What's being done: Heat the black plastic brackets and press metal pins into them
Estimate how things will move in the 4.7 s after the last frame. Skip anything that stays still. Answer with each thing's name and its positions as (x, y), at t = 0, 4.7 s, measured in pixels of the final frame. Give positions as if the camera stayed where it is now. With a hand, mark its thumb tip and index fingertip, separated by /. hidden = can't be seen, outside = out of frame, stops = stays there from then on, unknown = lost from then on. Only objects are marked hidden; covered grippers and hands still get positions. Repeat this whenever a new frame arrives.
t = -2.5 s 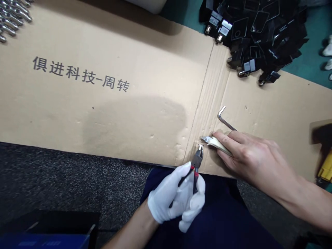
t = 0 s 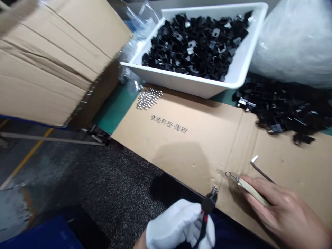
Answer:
black and red handled pliers: (206, 212) (112, 108)
cream handled cutters: (248, 188) (286, 169)
left hand: (199, 201)/(210, 245) (103, 111)/(102, 114)
right hand: (248, 193)/(237, 180) (282, 172)/(290, 156)

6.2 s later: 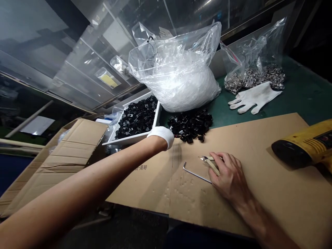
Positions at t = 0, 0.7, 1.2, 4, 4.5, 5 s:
black and red handled pliers: hidden (173, 138) (177, 163) (164, 161) stops
cream handled cutters: (211, 164) (212, 164) (209, 164) (201, 167) hidden hidden
yellow heat gun: (314, 144) (314, 144) (314, 144) hidden (274, 161) (269, 164)
black plastic bracket: hidden (181, 138) (189, 163) (166, 152) (173, 157) (166, 154)
left hand: (167, 148)/(170, 143) (166, 142)/(165, 141) (167, 167)/(167, 167) (162, 161)/(170, 168) (167, 163)/(169, 165) (162, 163)/(168, 172)
right hand: (214, 167)/(210, 153) (213, 165)/(211, 154) (200, 175)/(202, 151) unknown

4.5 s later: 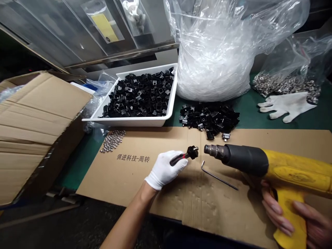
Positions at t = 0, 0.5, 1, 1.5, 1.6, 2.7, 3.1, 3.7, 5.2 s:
yellow heat gun: (280, 168) (276, 170) (273, 173) (269, 175) (269, 176) (272, 180) (274, 180) (275, 178) (278, 177)
black plastic bracket: (192, 152) (186, 148) (189, 145) (189, 145) (191, 146) (191, 147) (191, 147) (192, 147) (195, 149)
left hand: (186, 160)/(185, 161) (184, 159)/(186, 170) (184, 154)/(177, 151) (183, 154)/(173, 150) (183, 154)/(174, 151) (177, 154)/(170, 153) (177, 154)/(171, 152) (177, 154)/(171, 152) (180, 155)/(173, 152)

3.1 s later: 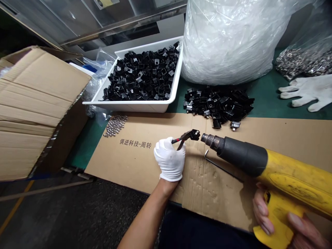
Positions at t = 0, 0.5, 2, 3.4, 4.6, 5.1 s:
black and red handled pliers: (181, 140) (182, 140) (184, 141) (184, 140) (185, 140) (188, 140)
yellow heat gun: (280, 172) (281, 171) (285, 170) (280, 173) (288, 173) (288, 174)
black plastic bracket: (195, 135) (195, 135) (198, 137) (197, 134) (200, 135) (203, 135)
left hand: (179, 141)/(172, 139) (179, 141)/(173, 139) (181, 143)/(174, 139) (180, 142)/(174, 139) (182, 142)/(176, 141) (183, 141)/(178, 143)
right hand: (291, 212)/(264, 191) (292, 211)/(263, 190) (295, 212)/(266, 188) (295, 216)/(265, 194) (298, 218)/(265, 193) unknown

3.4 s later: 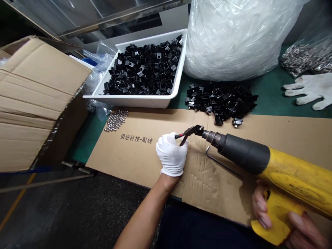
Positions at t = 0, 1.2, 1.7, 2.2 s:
yellow heat gun: (281, 169) (289, 170) stops
black plastic bracket: (199, 130) (202, 131) (205, 131) (206, 131)

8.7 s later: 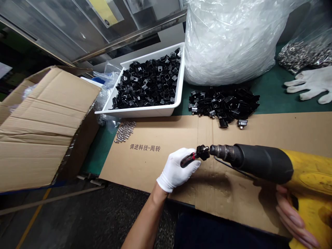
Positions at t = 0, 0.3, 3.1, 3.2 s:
black plastic bracket: (203, 152) (203, 153) (201, 150) (194, 148)
left hand: (199, 162)/(198, 157) (199, 162)/(198, 158) (196, 159)/(196, 155) (194, 158)/(193, 152)

